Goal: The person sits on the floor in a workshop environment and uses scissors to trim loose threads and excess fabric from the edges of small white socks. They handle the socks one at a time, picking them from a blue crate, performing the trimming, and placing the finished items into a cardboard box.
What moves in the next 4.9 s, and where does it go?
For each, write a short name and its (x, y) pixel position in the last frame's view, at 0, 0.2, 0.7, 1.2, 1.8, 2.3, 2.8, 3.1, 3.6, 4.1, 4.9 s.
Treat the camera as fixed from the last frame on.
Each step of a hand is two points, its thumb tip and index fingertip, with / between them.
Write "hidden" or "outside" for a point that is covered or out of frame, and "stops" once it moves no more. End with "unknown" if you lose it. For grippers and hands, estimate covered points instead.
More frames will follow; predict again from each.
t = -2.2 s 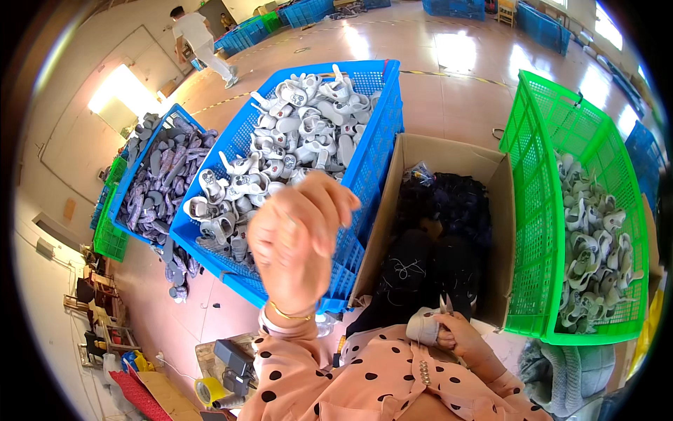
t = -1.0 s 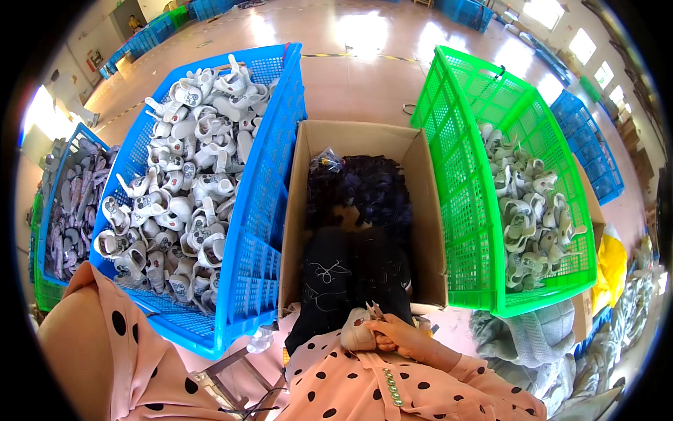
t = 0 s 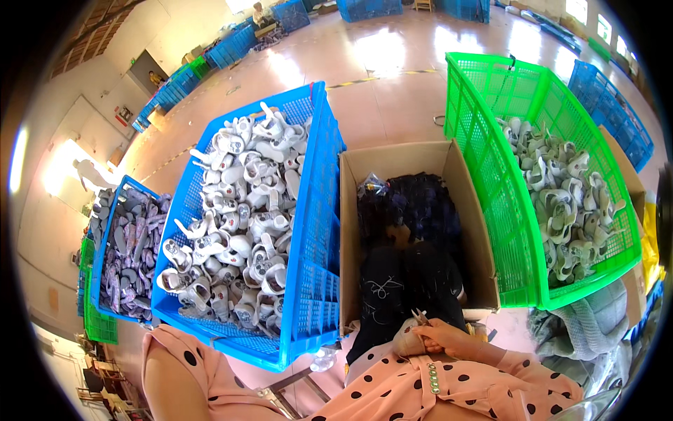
small grey-white baby shoe with strap: (408, 339) (409, 339) (408, 338) (407, 339) (415, 340) (423, 340) (421, 343) (422, 339) (420, 333) (418, 333) (424, 332)
metal thread snips: (421, 318) (422, 317) (419, 317) (419, 318) (433, 315) (445, 313) (444, 330) (445, 327) (436, 318) (428, 317) (435, 317)
left hand: (143, 400)/(203, 375) (157, 389)/(221, 367) (194, 364)/(263, 348) (241, 395)/(306, 374) outside (396, 346)/(382, 340) (418, 349)/(424, 321) (419, 343)/(426, 323) (419, 316)/(420, 314) (417, 309)/(416, 310) (420, 345)/(430, 320)
right hand: (414, 329)/(419, 336) (415, 327)/(421, 335) (413, 328)/(416, 335) (414, 329)/(409, 334) (425, 326)/(425, 332) (437, 320)/(436, 331) (434, 333)/(437, 349) (435, 331)/(433, 343) (437, 323)/(436, 330) (427, 325)/(445, 323) (426, 331)/(428, 306)

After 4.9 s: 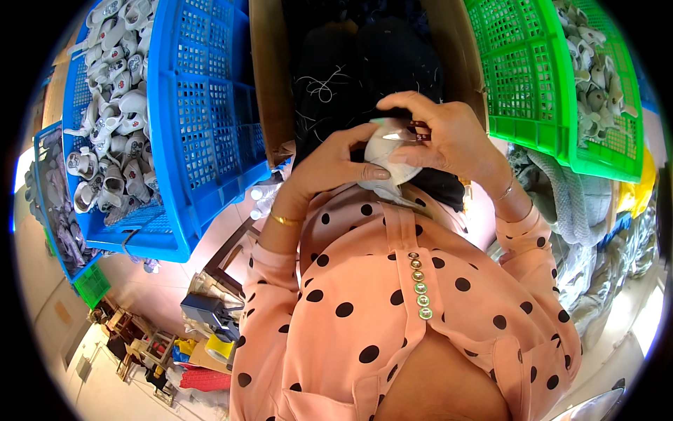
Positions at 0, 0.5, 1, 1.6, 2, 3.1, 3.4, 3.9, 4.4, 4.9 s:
small grey-white baby shoe with strap: (389, 158) (402, 164) (399, 162) (389, 163) (395, 163) (390, 166) (394, 167) (399, 167) (389, 168) (380, 166)
metal thread snips: (408, 133) (430, 132) (427, 131) (415, 133) (418, 133) (421, 136) (416, 137) (414, 146) (405, 134) (421, 153)
left hand: (385, 180)/(396, 137) (376, 158)/(378, 152) (375, 154)/(372, 147) (365, 138)/(363, 119) (379, 152)/(376, 149) (372, 131)/(372, 124) (388, 147)/(373, 165) (387, 131)/(380, 157) (358, 160)/(361, 133) (361, 186)/(365, 175)
right hand: (395, 157)/(393, 111) (412, 147)/(415, 132) (408, 143)/(414, 130) (399, 148)/(411, 133) (399, 147)/(409, 133) (407, 149)/(412, 132) (405, 149)/(416, 130) (414, 154)/(444, 140) (408, 140)/(433, 132) (398, 166)/(415, 150)

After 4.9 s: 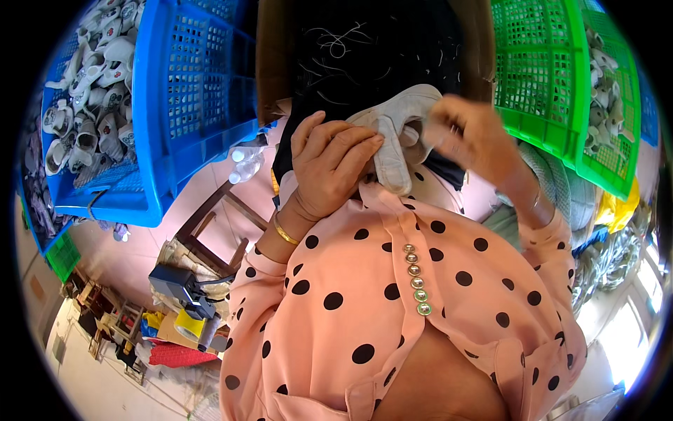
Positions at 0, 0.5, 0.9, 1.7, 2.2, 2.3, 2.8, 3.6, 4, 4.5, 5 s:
small grey-white baby shoe with strap: (395, 132) (403, 124) (405, 125) (406, 130) (387, 135) (389, 136) (395, 138) (394, 141) (393, 141) (393, 133) (409, 122)
metal thread snips: (442, 125) (417, 151) (413, 160) (415, 153) (418, 110) (416, 113) (407, 105) (385, 115) (383, 116) (397, 88) (447, 155)
left hand: (368, 152)/(377, 139) (374, 157)/(373, 142) (385, 158)/(384, 149) (386, 160)/(381, 157) (348, 121)/(351, 106) (364, 131)/(365, 117) (368, 132)/(373, 120) (365, 126)/(364, 120) (364, 126)/(364, 121) (305, 104)/(307, 93) (376, 142)/(401, 117)
right hand: (418, 133)/(433, 121) (394, 160)/(396, 157) (399, 168)/(405, 160) (420, 167)/(453, 157) (406, 132)/(429, 96) (407, 136)/(428, 101) (407, 121)/(439, 102) (406, 118)/(420, 113) (407, 117)/(417, 116) (393, 101)/(423, 89) (423, 165)/(437, 157)

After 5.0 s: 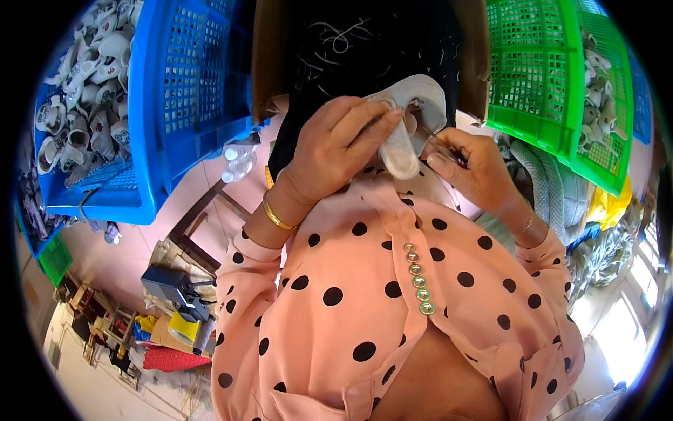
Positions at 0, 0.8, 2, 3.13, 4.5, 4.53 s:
small grey-white baby shoe with strap: (408, 118) (395, 114) (395, 127) (387, 136) stops
metal thread snips: (446, 149) (441, 58) (419, 79) (416, 87) (424, 75) (427, 67)
left hand: (376, 137)/(401, 112) (401, 134)/(401, 108) (393, 102)/(393, 91) (363, 70)/(367, 71) (394, 102)/(398, 97) (394, 101)/(398, 97)
right hand: (423, 159)/(435, 152) (431, 89)/(412, 89) (412, 89)/(409, 97) (404, 98)/(408, 97) (421, 91)/(444, 83) (422, 88)/(441, 83)

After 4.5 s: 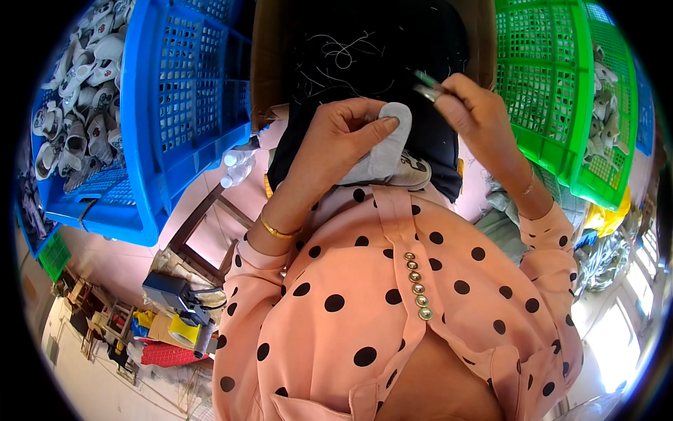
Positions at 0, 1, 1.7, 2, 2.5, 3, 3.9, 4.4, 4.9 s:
small grey-white baby shoe with strap: (387, 156) (389, 159) (380, 155) (383, 157) (384, 139) (397, 153) (397, 143) (405, 88) (405, 158)
metal thread snips: (431, 88) (427, 117) (416, 100) (414, 103) (435, 88) (514, 46) outside (480, 52) (449, 61)
left hand: (395, 124)/(400, 117) (391, 126)/(397, 116) (342, 99)/(337, 93) (387, 135)/(375, 124) (343, 91)/(345, 82) (397, 108)/(395, 96) (392, 104)/(384, 91) (409, 106)/(411, 93) (408, 111)/(404, 98)
right hand: (425, 112)/(445, 105) (428, 129)/(465, 120) (400, 116)/(404, 124) (399, 114)/(401, 120) (412, 101)/(405, 108) (464, 30)/(486, 9) (475, 5)/(481, 2) (453, 73)/(450, 85) (432, 79)/(423, 89)

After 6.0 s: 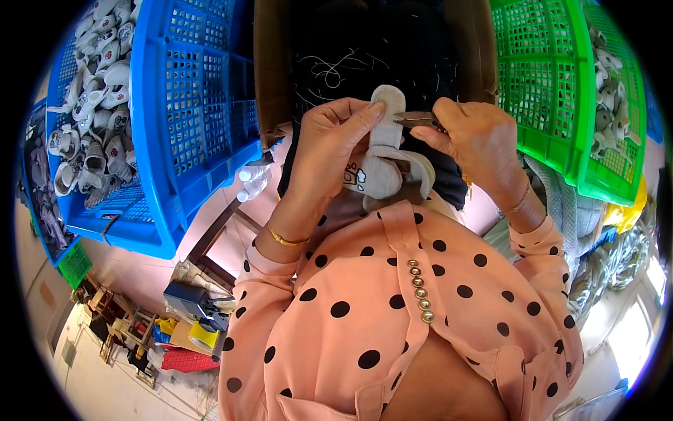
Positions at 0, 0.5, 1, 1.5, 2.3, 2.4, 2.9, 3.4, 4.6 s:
small grey-white baby shoe with strap: (386, 163) (387, 167) (392, 162) (392, 159) (384, 158) (381, 166) (378, 205) (378, 211) (381, 213)
metal thread snips: (419, 119) (415, 121) (419, 92) (427, 86) (423, 81) (420, 121) (414, 149) (399, 162) (403, 164)
left hand: (377, 105)/(382, 113) (378, 113)/(385, 120) (394, 122)/(392, 110) (390, 116)/(376, 73) (386, 118)/(385, 121) (387, 118)/(387, 124) (371, 145)/(377, 157) (372, 147)/(378, 160) (380, 150)/(384, 168)
right hand: (412, 133)/(454, 127) (412, 125)/(443, 126) (405, 104)/(413, 117) (411, 96)/(414, 119) (410, 99)/(409, 103) (398, 131)/(408, 121) (405, 173)/(423, 143) (396, 176)/(435, 162) (406, 179)/(443, 164)

